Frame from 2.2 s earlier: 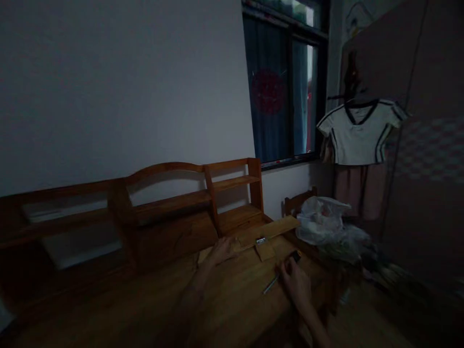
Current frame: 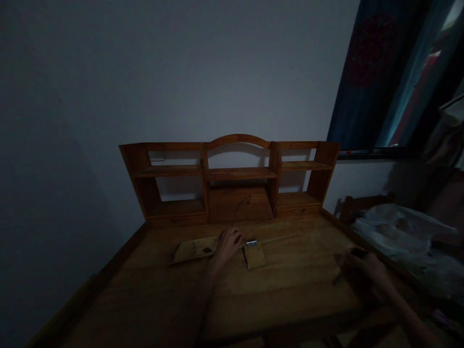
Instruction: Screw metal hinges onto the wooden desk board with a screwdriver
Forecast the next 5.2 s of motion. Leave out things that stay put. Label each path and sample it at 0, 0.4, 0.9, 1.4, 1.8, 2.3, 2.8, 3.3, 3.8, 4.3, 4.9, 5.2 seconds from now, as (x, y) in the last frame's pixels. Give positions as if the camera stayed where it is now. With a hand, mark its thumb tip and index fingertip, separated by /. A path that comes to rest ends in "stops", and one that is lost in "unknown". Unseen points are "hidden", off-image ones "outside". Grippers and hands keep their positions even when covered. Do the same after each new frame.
yellow and black screwdriver: (327, 227) (318, 212) (265, 184) (253, 196) (244, 206) (242, 208) (244, 209) (244, 212) (246, 212) stops

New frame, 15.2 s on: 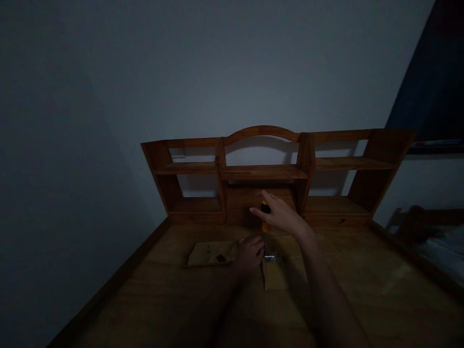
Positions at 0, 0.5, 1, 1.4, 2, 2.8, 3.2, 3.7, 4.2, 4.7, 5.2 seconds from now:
left hand: (262, 249)/(267, 251) (256, 235)/(261, 231) (272, 211)/(276, 201) (283, 209)/(277, 206) (277, 220)/(280, 211) (282, 212)/(274, 207) (279, 217)/(279, 208) (277, 219)/(276, 203) (277, 219)/(284, 208) (282, 215)/(285, 208) (282, 213)/(276, 207)
right hand: (254, 210)/(256, 198) (282, 237)/(282, 222) (284, 242)/(279, 238) (284, 242)/(278, 240) (286, 239)/(280, 241) stops

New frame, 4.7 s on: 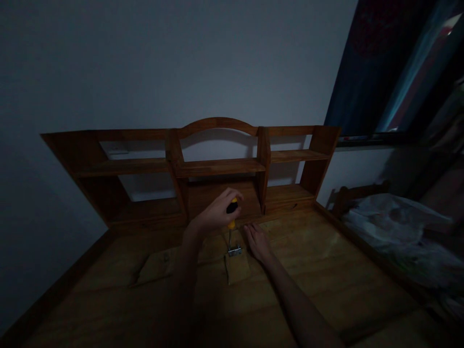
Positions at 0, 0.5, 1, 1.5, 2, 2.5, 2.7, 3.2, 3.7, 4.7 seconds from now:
left hand: (240, 209)/(243, 202) (240, 208)/(235, 201) (238, 210)/(233, 206) (238, 212)/(232, 202) (237, 214)/(235, 201) (236, 220)/(236, 204) (233, 223)/(240, 202) (234, 223)/(233, 210) (235, 226)/(240, 209) (245, 218)/(239, 207)
right hand: (247, 228)/(243, 232) (247, 228)/(243, 231) (247, 228)/(243, 231) (247, 228)/(244, 232) (244, 230)/(242, 233) (228, 256)/(229, 247) (228, 256)/(229, 248) (227, 257)/(230, 248) (228, 257)/(227, 245) (230, 254)/(227, 241)

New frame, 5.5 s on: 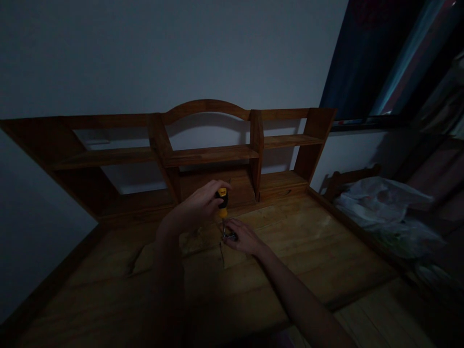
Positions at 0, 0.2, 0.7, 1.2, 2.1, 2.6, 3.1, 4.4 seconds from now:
left hand: (225, 200)/(231, 190) (228, 196)/(223, 187) (228, 196)/(224, 177) (230, 195)/(227, 179) (229, 202)/(225, 181) (226, 209)/(223, 196) (229, 206)/(221, 192) (224, 208)/(221, 195)
right hand: (225, 240)/(221, 228) (225, 240)/(221, 228) (224, 240)/(222, 230) (222, 242)/(224, 232) (223, 242)/(223, 231) (222, 238)/(225, 236) (223, 236)/(224, 238) (221, 243)/(220, 233)

